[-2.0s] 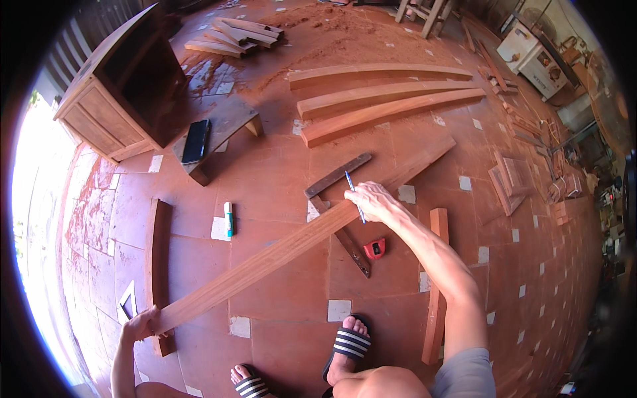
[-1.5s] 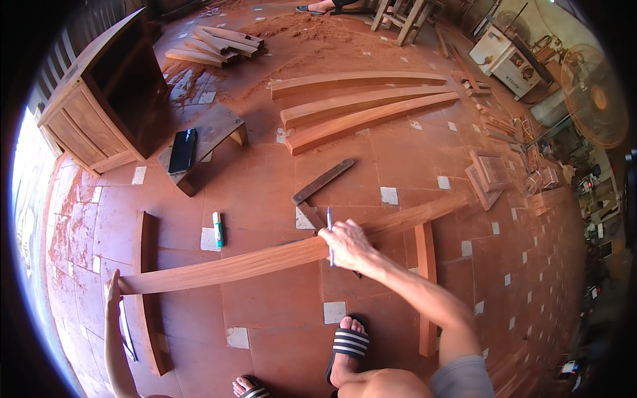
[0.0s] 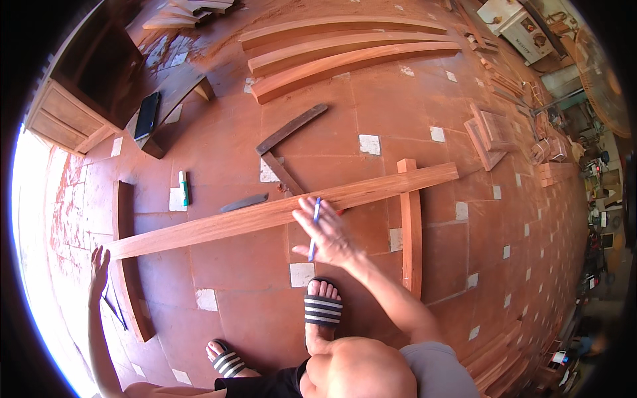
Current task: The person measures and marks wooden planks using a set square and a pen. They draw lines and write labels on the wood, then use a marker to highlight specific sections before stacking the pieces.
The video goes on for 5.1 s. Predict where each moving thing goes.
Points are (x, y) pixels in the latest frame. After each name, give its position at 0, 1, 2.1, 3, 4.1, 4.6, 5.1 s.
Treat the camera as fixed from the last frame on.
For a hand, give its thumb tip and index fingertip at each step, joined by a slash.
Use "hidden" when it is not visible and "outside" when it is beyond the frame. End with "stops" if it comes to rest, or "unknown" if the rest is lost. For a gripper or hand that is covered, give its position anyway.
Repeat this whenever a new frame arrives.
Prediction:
long wooden plank: (284, 211) (293, 229) (263, 240) (264, 234) (210, 239) stops
long wooden plank: (353, 59) (353, 59) (351, 60) (407, 150) (315, 205) (323, 216) (252, 218)
blue ballpoint pen: (315, 229) (384, 225) (282, 87) (380, 246) (221, 302) (356, 164) (306, 191)
left hand: (104, 258)/(97, 254) (187, 268)/(182, 243) (217, 225)/(206, 224) (220, 222)/(212, 229) (204, 317)/(216, 315) (209, 325)/(215, 319) (124, 297)/(137, 284)
right hand: (293, 250)/(297, 210) (365, 231)/(372, 210) (286, 97)/(276, 80) (355, 233)/(356, 231) (227, 319)/(206, 302) (365, 176)/(337, 156) (312, 212)/(297, 191)

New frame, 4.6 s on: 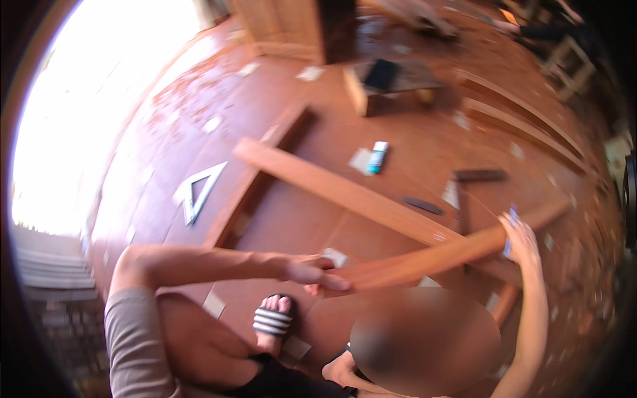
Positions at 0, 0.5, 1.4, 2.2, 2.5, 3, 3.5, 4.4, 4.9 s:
long wooden plank: (388, 212) (388, 212) (388, 212) (408, 236) (420, 252) (428, 248) (425, 243) (432, 224) (422, 202)
long wooden plank: (453, 255) (400, 222) (366, 266) (385, 280) stops
blue ballpoint pen: (511, 232) (484, 229) (404, 268) (476, 257) (462, 264) (438, 243) (459, 282) (451, 310) (449, 319)
left hand: (349, 287)/(333, 283) (265, 202)/(270, 199) (223, 177)/(220, 174) (238, 165)/(236, 154) (256, 177)/(261, 157) (266, 172)/(285, 146) (320, 206)/(350, 181) (335, 182)/(356, 166) (364, 175)/(354, 156)
right hand: (510, 244)/(503, 218) (474, 247)/(479, 226) (387, 275)/(399, 261) (457, 280)/(472, 249) (449, 281)/(461, 265) (432, 259)/(441, 248) (443, 278)/(470, 263) (440, 304)/(452, 297) (437, 312)/(450, 305)

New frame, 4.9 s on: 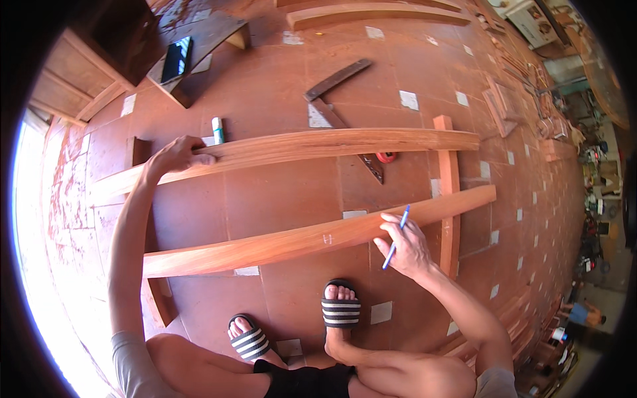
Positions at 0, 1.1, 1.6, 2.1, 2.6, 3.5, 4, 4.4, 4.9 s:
long wooden plank: (289, 146) (269, 166) (275, 194) (274, 197) (266, 163) stops
blue ballpoint pen: (396, 238) (385, 172) (311, 128) (292, 125) stops
teal correction marker: (218, 131) (218, 131) (218, 131) (225, 146) (301, 117) (349, 144) (315, 149) (314, 149) (321, 146)
white marker cap: (217, 123) (217, 123) (217, 123) (242, 131) (294, 148) hidden hidden hidden hidden
left hand: (215, 165)/(201, 152) (209, 192)/(204, 170) (208, 205)/(211, 193) (211, 207)/(210, 195) (233, 183)/(230, 145) (257, 274)/(234, 258) (251, 270)/(234, 248) stops
right hand: (377, 241)/(385, 227) (369, 169)/(375, 153) (313, 129)/(312, 121) (234, 137)/(237, 135) (295, 124)/(302, 128) (342, 132)/(341, 141) (303, 149)/(315, 153) (302, 147)/(315, 153) (306, 143)/(320, 150)

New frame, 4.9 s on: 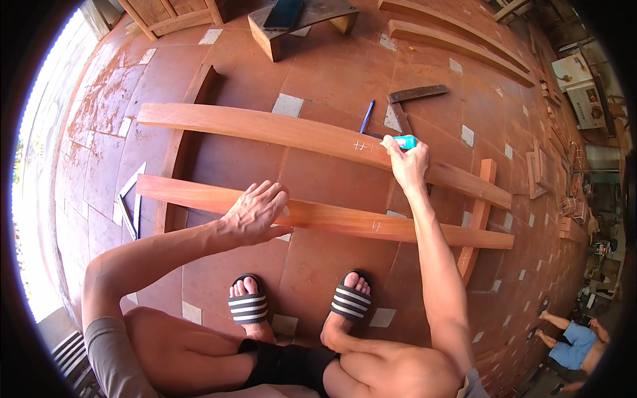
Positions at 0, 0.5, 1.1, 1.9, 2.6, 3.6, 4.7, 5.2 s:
long wooden plank: (340, 220) (340, 220) (340, 220) (340, 220) (343, 193) (341, 193) (371, 219) (346, 228)
teal correction marker: (401, 142) (394, 142) (395, 142) (407, 152) (409, 209) (421, 215) (431, 219) (420, 219)
white marker cap: hidden hidden hidden (280, 207) (281, 169) (277, 167) (261, 194) hidden
left hand: (287, 230)/(283, 204) (286, 229)/(282, 205) (284, 230)/(283, 204) (283, 227)/(281, 202) (275, 188)/(281, 161) (276, 189)/(281, 162) (258, 207)/(264, 188) (255, 231)/(262, 226)
right hand: (383, 136)/(391, 147) (379, 137)/(386, 148) (380, 136)/(386, 146) (392, 150)/(400, 159) (394, 203)/(398, 210) (406, 210)/(410, 218) (409, 210)/(409, 213) (398, 213)/(396, 222)

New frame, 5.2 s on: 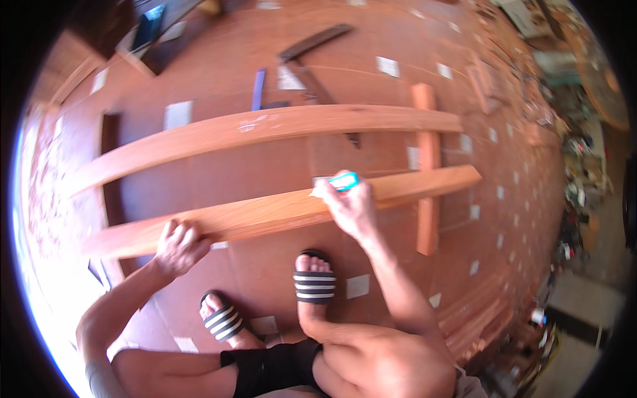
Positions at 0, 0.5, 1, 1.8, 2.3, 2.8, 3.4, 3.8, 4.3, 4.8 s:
long wooden plank: (259, 124) (259, 124) (259, 124) (254, 148) (262, 149) (249, 142) (231, 128) stops
long wooden plank: (279, 212) (266, 212) (266, 208) (262, 197) stops
teal correction marker: (339, 183) (320, 179) (337, 172) (368, 161) (287, 107) (299, 105) (244, 166) (230, 186) (236, 198) (254, 230)
white marker cap: hidden hidden hidden hidden hidden hidden (196, 171) (203, 185) hidden hidden
left hand: (196, 250)/(198, 243) (203, 246)/(217, 232) (201, 238)/(204, 229) (184, 174)/(182, 166) (181, 179)/(183, 167) (183, 169)/(180, 158) (209, 182)/(196, 175) (204, 199)/(200, 183) (206, 202)/(198, 197) (238, 229)/(224, 225)
right hand: (317, 182)/(322, 191) (300, 185)/(316, 194) (317, 171)/(320, 181) (349, 151)/(349, 161) (270, 114)/(284, 124) (278, 110)/(288, 125) (229, 163)/(229, 161) (224, 171)/(220, 181) (240, 179)/(230, 189) (245, 208)/(247, 223)

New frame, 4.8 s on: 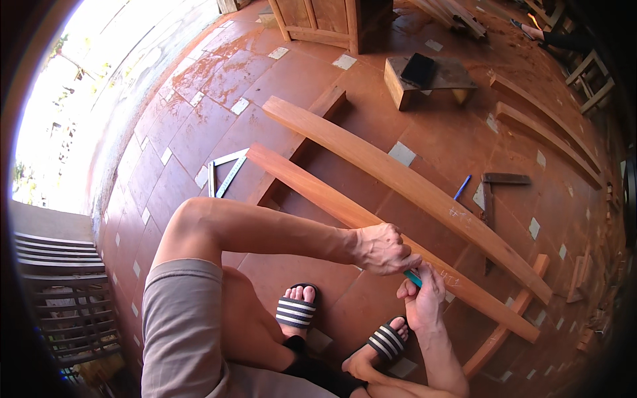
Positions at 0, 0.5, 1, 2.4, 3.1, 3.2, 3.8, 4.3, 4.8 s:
long wooden plank: (418, 189) (418, 189) (418, 189) (444, 227) (423, 199) stops
long wooden plank: (410, 253) (410, 253) (410, 253) (410, 253) (410, 273) (408, 270) (393, 248) (396, 233) (406, 238)
teal correction marker: (412, 277) (406, 286) (510, 216) (507, 228) stops
left hand: (404, 268)/(400, 258) (399, 273)/(404, 268) (392, 199)/(408, 167) (393, 182)/(395, 164) (321, 246)/(336, 206) (324, 245)/(338, 207) (340, 240)/(350, 210) (365, 227)/(359, 203) (365, 227)/(378, 201)
right hand: (424, 260)/(416, 269) (418, 267)/(410, 277) (510, 218)/(511, 214) (482, 253)/(490, 242) (458, 320)/(478, 295) (458, 320)/(479, 295) (466, 317)/(483, 291) (476, 307)/(483, 286) (452, 304)/(457, 301)

